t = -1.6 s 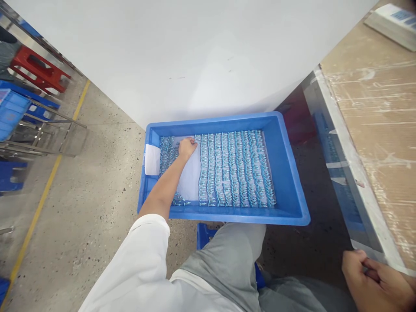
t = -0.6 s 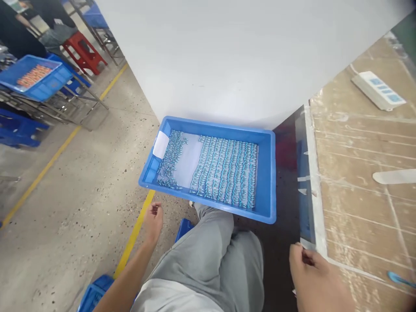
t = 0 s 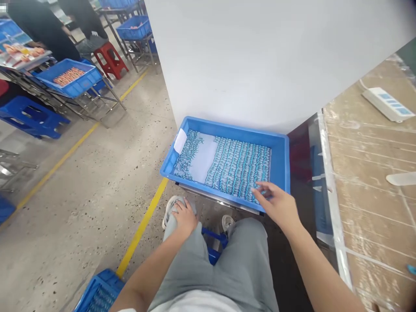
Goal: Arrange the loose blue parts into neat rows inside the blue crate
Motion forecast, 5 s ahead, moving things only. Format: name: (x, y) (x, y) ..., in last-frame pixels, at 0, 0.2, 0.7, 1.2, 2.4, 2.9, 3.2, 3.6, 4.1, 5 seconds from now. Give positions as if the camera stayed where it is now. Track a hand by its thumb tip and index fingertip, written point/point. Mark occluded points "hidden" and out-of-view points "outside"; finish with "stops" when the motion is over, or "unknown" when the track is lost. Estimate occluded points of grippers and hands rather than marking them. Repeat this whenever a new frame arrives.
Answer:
small blue part: hidden hidden (203, 141) (210, 145) (219, 140) (218, 143) (217, 141) (216, 138) hidden hidden
small blue part: hidden hidden hidden hidden hidden hidden hidden (203, 139) (205, 140) (216, 144)
left hand: (195, 215)/(184, 201) (173, 207)/(166, 199) (167, 197)/(165, 195) stops
right hand: (253, 188)/(256, 184) (219, 154)/(221, 151) (201, 145)/(203, 142) (207, 147)/(210, 145) (217, 143)/(221, 141) (217, 144)/(221, 143) unknown

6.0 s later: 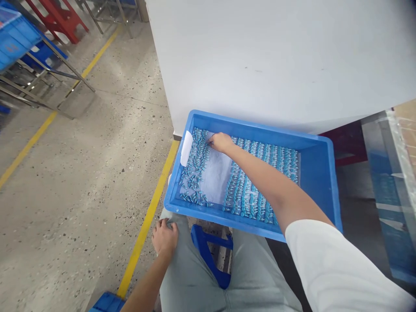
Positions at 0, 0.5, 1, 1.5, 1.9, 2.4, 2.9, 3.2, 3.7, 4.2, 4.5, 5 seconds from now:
small blue part: (209, 142) (224, 153) (230, 149) (234, 145) (233, 146) (233, 145) (233, 145) (232, 146) (233, 145) hidden hidden hidden
small blue part: hidden hidden hidden hidden hidden hidden hidden hidden hidden (208, 143) (210, 146) (224, 152)
right hand: (209, 146)/(211, 142) (224, 155)/(225, 151) (229, 152)/(233, 148) (233, 149)/(236, 145) stops

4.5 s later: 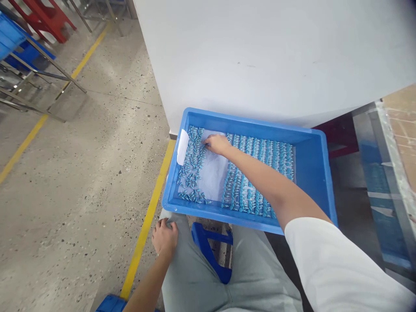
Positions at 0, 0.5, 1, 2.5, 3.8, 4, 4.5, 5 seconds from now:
small blue part: (205, 144) (220, 149) (223, 151) (226, 151) (224, 153) (224, 152) (223, 151) hidden
left hand: (170, 224)/(167, 219) (169, 223)/(167, 219) (170, 223)/(167, 219) (170, 223)/(167, 219) (170, 223)/(167, 219) (170, 223)/(166, 219) (171, 224)/(167, 218) (212, 179)/(215, 173)
right hand: (205, 147)/(206, 143) (219, 152)/(221, 148) (223, 152)/(226, 149) (226, 152)/(229, 149) (223, 155)/(226, 151) (224, 155)/(227, 151) (236, 149)/(236, 147) (350, 191)/(348, 188)

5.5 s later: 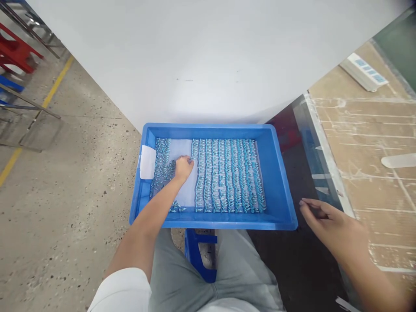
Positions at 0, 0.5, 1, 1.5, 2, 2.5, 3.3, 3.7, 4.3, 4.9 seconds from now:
small blue part: hidden hidden (178, 161) (183, 165) (188, 167) (190, 163) (190, 163) (193, 163) (195, 162) hidden
left hand: (192, 162)/(190, 159) (187, 164)/(188, 160) (146, 244)/(133, 245) (146, 230)/(141, 227) stops
right hand: (305, 204)/(307, 201) (285, 199)/(287, 196) (178, 163)/(182, 159) (181, 168)/(185, 164) (186, 172)/(189, 167) (190, 167)/(192, 161) (189, 167)/(191, 161) (192, 166)/(195, 161) (194, 165)/(197, 160) (172, 165)/(176, 160)

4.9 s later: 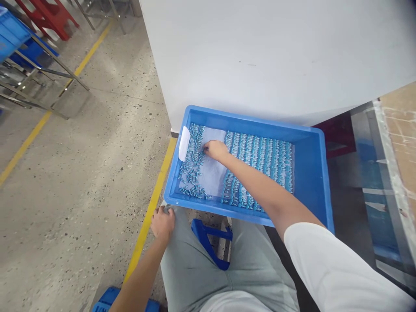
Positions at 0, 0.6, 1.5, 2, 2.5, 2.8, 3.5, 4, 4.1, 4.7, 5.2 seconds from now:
small blue part: (205, 149) (214, 157) (224, 156) (225, 156) hidden hidden hidden hidden hidden hidden hidden
small blue part: hidden hidden hidden (206, 159) (208, 158) (212, 162) (215, 164) (215, 165) (216, 164) (222, 162) (224, 160)
right hand: (203, 152)/(206, 148) (215, 162)/(217, 157) (224, 160)/(227, 156) (224, 160)/(228, 155) (208, 162)/(210, 156) (211, 165)/(213, 160) (214, 167)/(216, 163) (213, 167)/(217, 164) (214, 166)/(218, 163) (221, 163)/(224, 159) (222, 161)/(226, 158)

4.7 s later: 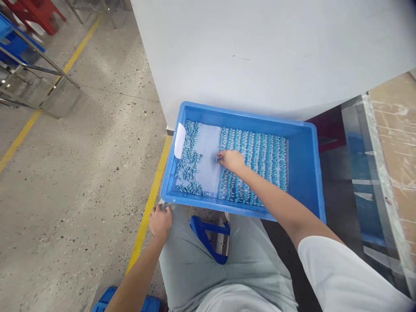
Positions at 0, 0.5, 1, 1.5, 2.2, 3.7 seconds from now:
small blue part: (218, 159) (221, 157) (224, 154) (222, 150) (222, 158) hidden
small blue part: hidden hidden hidden hidden (200, 156) (209, 160)
right hand: (218, 160)/(220, 156) (219, 158)/(222, 155) (224, 153)/(228, 151) (220, 149)/(225, 148) (221, 160)/(225, 157) (207, 162)/(211, 159)

